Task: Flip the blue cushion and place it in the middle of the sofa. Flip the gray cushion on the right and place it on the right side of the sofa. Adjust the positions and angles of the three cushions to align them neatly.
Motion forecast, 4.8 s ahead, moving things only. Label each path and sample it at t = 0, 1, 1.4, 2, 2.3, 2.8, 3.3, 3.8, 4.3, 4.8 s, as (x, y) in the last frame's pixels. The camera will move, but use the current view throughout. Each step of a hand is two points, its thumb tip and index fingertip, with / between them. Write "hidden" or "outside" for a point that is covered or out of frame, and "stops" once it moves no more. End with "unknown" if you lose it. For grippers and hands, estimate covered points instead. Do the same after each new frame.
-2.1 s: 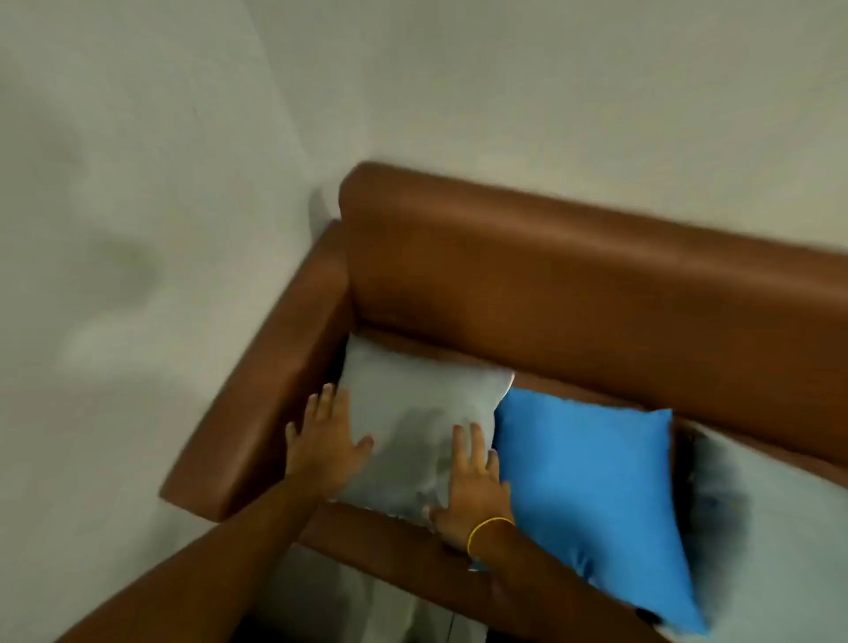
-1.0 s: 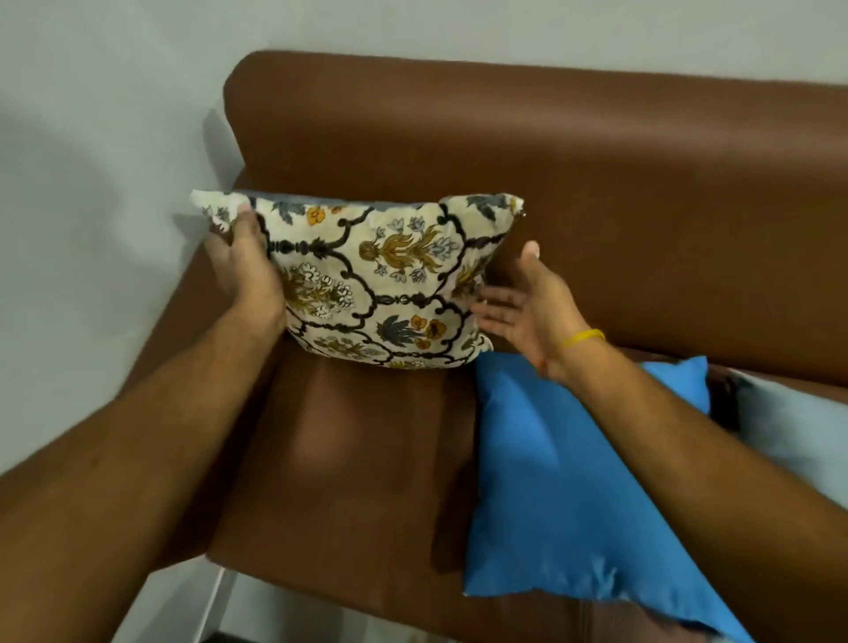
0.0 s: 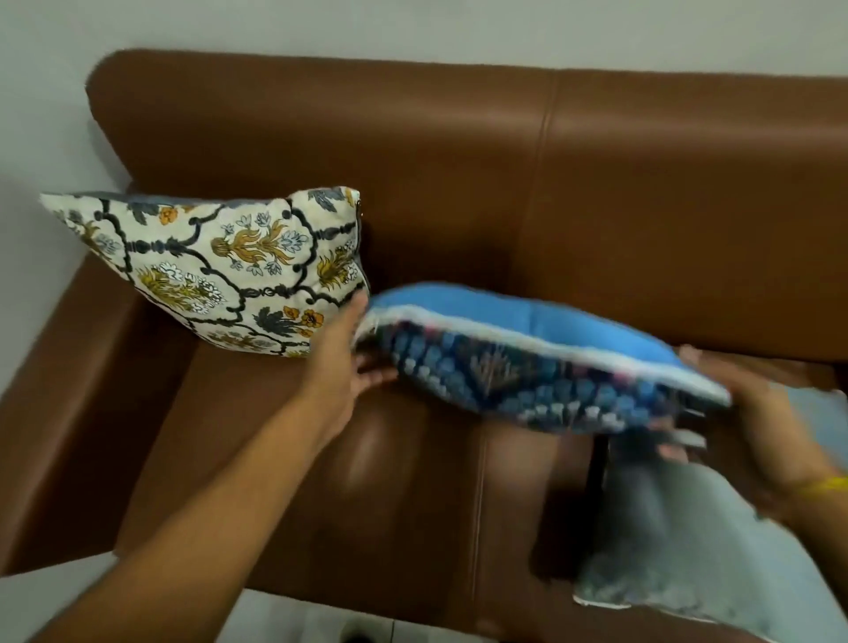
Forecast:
blue fan-patterned cushion: (530, 365) (526, 298) (526, 298) (526, 298) (526, 298) (526, 298) (526, 298) (516, 290) (518, 244) (512, 254)
cream floral cushion with gray back: (722, 537) (761, 500) outside outside (815, 317) (834, 301) (844, 308) stops
left hand: (368, 298)/(382, 306) (663, 530)/(606, 491) outside/(795, 281) (738, 363)/(670, 317) (768, 407)/(719, 389) (797, 338)/(726, 291) (594, 436)/(580, 404) (500, 396)/(494, 380) (468, 346)/(450, 308) (455, 351)/(453, 328)
right hand: (679, 356)/(644, 370) outside outside outside outside outside outside (544, 294)/(569, 217) (572, 274)/(624, 219) (568, 297)/(619, 241)

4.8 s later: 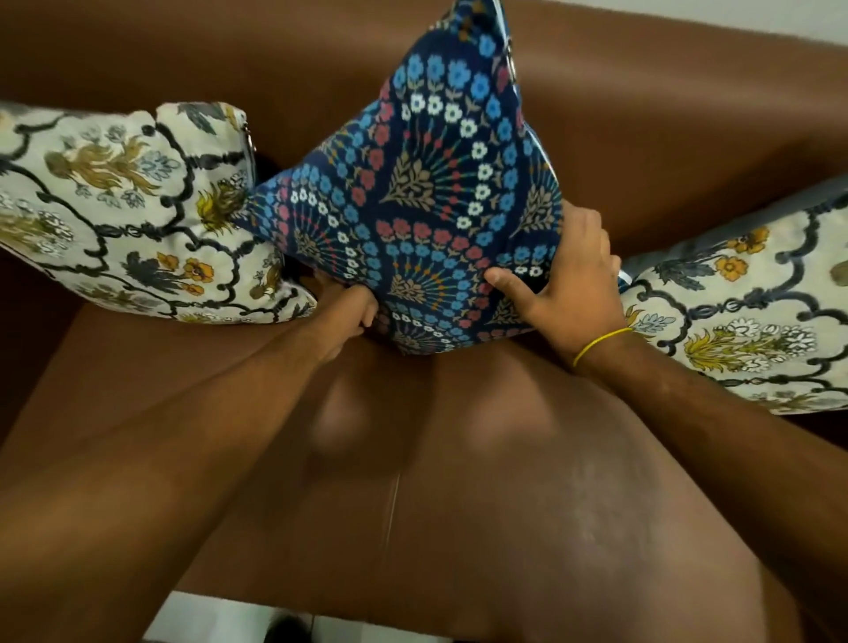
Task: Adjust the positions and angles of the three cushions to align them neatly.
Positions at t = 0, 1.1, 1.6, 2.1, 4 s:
cream floral cushion with gray back: (139, 219) (98, 203) (18, 129) outside (43, 134)
blue fan-patterned cushion: (427, 212) (376, 205) stops
left hand: (372, 324)/(376, 300) (26, 259)/(136, 265) outside/(21, 195) outside (5, 97)/outside
right hand: (485, 266)/(548, 207) (55, 188)/(117, 133) (67, 177)/(134, 114) (80, 203)/(131, 99) (321, 328)/(385, 269)

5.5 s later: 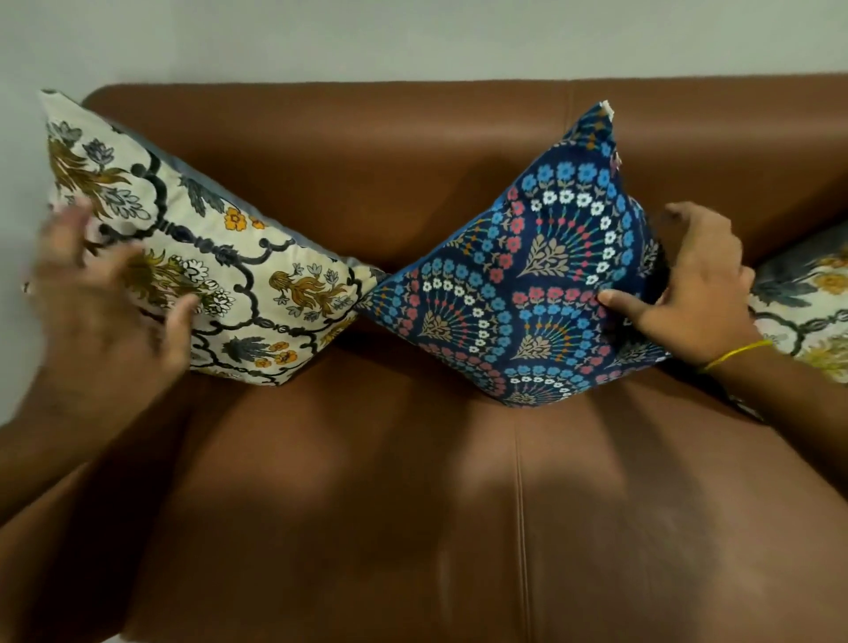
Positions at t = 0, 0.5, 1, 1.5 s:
cream floral cushion with gray back: (186, 259) (199, 248) (199, 248) hidden
cream floral cushion with gray back: (806, 312) (806, 312) (806, 312) outside
left hand: (187, 298)/(132, 233) (254, 323)/(253, 244) (721, 405)/(707, 336) outside/(805, 356)
right hand: (591, 287)/(666, 217) (503, 337)/(575, 240) outside outside

